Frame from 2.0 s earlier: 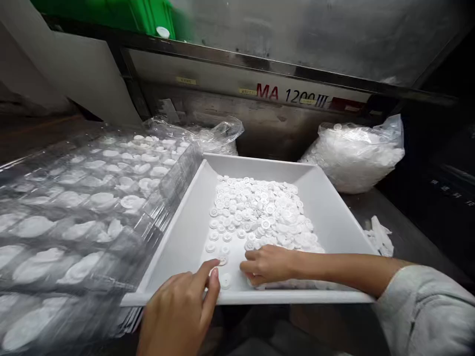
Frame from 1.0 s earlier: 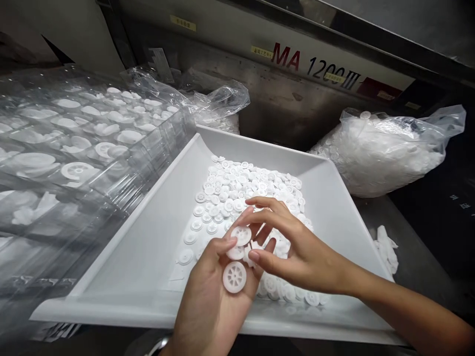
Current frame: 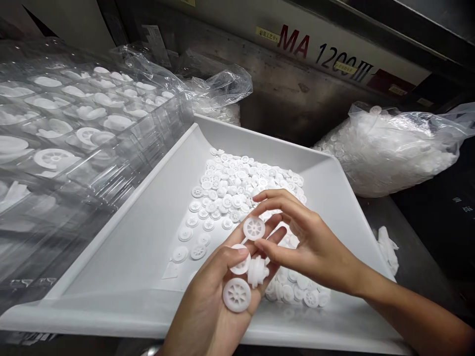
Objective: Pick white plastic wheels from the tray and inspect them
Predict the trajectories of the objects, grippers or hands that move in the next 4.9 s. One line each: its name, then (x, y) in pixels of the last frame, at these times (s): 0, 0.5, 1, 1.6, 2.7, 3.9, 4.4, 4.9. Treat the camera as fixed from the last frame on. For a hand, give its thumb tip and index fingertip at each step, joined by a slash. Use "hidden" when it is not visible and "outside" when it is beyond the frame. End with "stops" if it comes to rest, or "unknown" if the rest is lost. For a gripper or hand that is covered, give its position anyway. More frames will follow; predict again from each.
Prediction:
handful of white plastic wheels: (246, 264) (240, 259) (240, 255) stops
left hand: (250, 237)/(253, 210) (244, 241)/(248, 213) (243, 236)/(247, 208) (233, 235)/(238, 209) (241, 241)/(243, 208) (230, 240)/(234, 210) (233, 237)/(235, 209) (230, 234)/(234, 207)
right hand: (261, 246)/(253, 217) (259, 285)/(270, 279) (273, 261)/(252, 250) (269, 244)/(273, 238) (280, 271)/(333, 300) (260, 273)/(272, 266) (266, 249)/(277, 225) (264, 256)/(261, 225)

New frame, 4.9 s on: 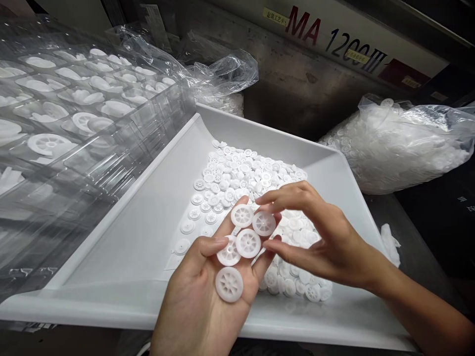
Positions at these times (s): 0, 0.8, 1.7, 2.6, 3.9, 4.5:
left hand: (234, 228)/(237, 200) (231, 245)/(246, 200) (229, 238)/(245, 204) (228, 226)/(249, 207) (229, 232)/(250, 206) (234, 235)/(243, 208)
right hand: (270, 250)/(267, 219) (269, 268)/(265, 279) (271, 273)/(273, 289) (273, 342)/(253, 324) (273, 329)/(260, 324) (253, 307)/(253, 281)

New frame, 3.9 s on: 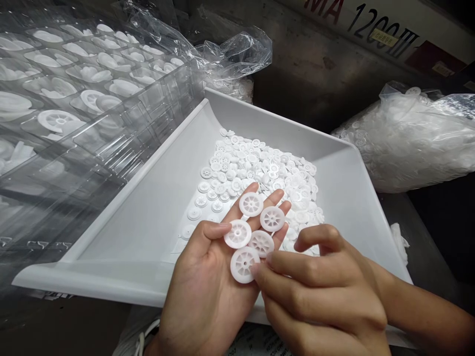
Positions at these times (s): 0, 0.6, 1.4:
left hand: (238, 219)/(258, 195) (243, 222)/(250, 196) (236, 216)/(245, 190)
right hand: (282, 315)/(266, 310) (260, 293)/(261, 268) (272, 242)/(267, 208)

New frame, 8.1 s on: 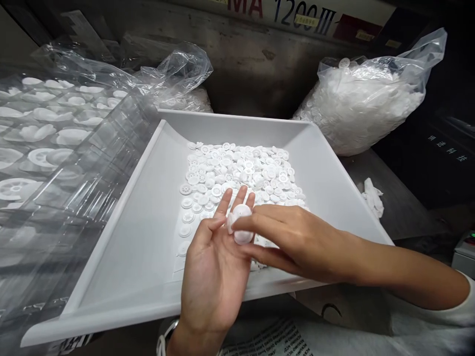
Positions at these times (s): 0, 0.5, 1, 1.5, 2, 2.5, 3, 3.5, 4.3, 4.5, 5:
left hand: (228, 215)/(230, 191) (233, 221)/(229, 193) (234, 220)/(231, 192) (233, 218)/(242, 192) (222, 215)/(242, 192) (223, 211)/(244, 190) (224, 213)/(242, 200) (221, 213)/(247, 195) (220, 214)/(240, 192) (218, 212)/(238, 189) (219, 212)/(233, 183)

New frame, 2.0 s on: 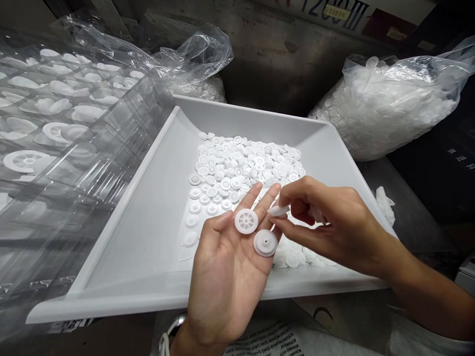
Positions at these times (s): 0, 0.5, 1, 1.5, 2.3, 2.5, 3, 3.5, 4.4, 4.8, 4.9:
handful of white plastic wheels: (261, 225) (259, 224) (257, 226) (251, 222) (249, 221) (250, 219) (255, 210) (253, 209) (246, 209) stops
white plastic wheel: (318, 214) hidden hidden hidden hidden hidden hidden (310, 199) (296, 207) (292, 216) (292, 217)
left hand: (239, 208)/(259, 186) (240, 204)/(263, 184) (240, 205)/(262, 194) (237, 205)/(262, 190) (235, 207)/(255, 186) (234, 204)/(255, 183) (235, 204)/(251, 176) (231, 201)/(250, 180) (225, 204)/(235, 187) (226, 206)/(238, 193) (224, 206)/(240, 192)
right hand: (277, 224)/(280, 215) (277, 215)/(266, 214) (275, 217)/(269, 215) (267, 251)/(263, 234) (264, 260)/(261, 233) (270, 252)/(263, 230) (277, 224)/(272, 203) (285, 222)/(276, 196) (286, 222)/(291, 202) (282, 232)/(292, 215) (282, 235)/(293, 217)

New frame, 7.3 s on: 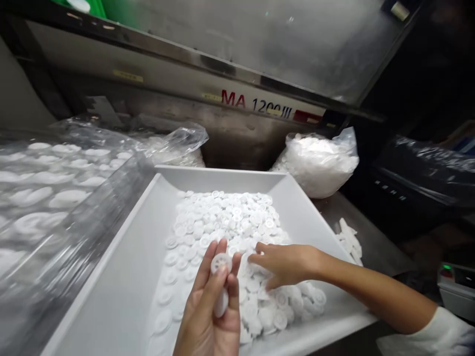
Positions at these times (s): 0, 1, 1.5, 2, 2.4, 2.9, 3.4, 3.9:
handful of white plastic wheels: (221, 280) (231, 285) (211, 287) (231, 287) (242, 284) (238, 282) (236, 283) (233, 283)
pair of white plastic wheels: hidden hidden hidden (270, 246) (252, 251) (243, 253) (245, 261) (241, 262)
left hand: (223, 271)/(214, 248) (230, 263)/(230, 244) (212, 269)/(210, 250) (228, 264)/(227, 244) (239, 262)/(243, 244) (236, 265)/(241, 258) (233, 269)/(240, 244) (232, 270)/(238, 245)
right hand: (263, 289)/(254, 265) (261, 246)/(259, 249) (281, 285)/(278, 275) (268, 255)/(264, 249) (264, 255)/(249, 252) (269, 249)/(246, 241) (263, 294)/(258, 304) (264, 288)/(266, 299)

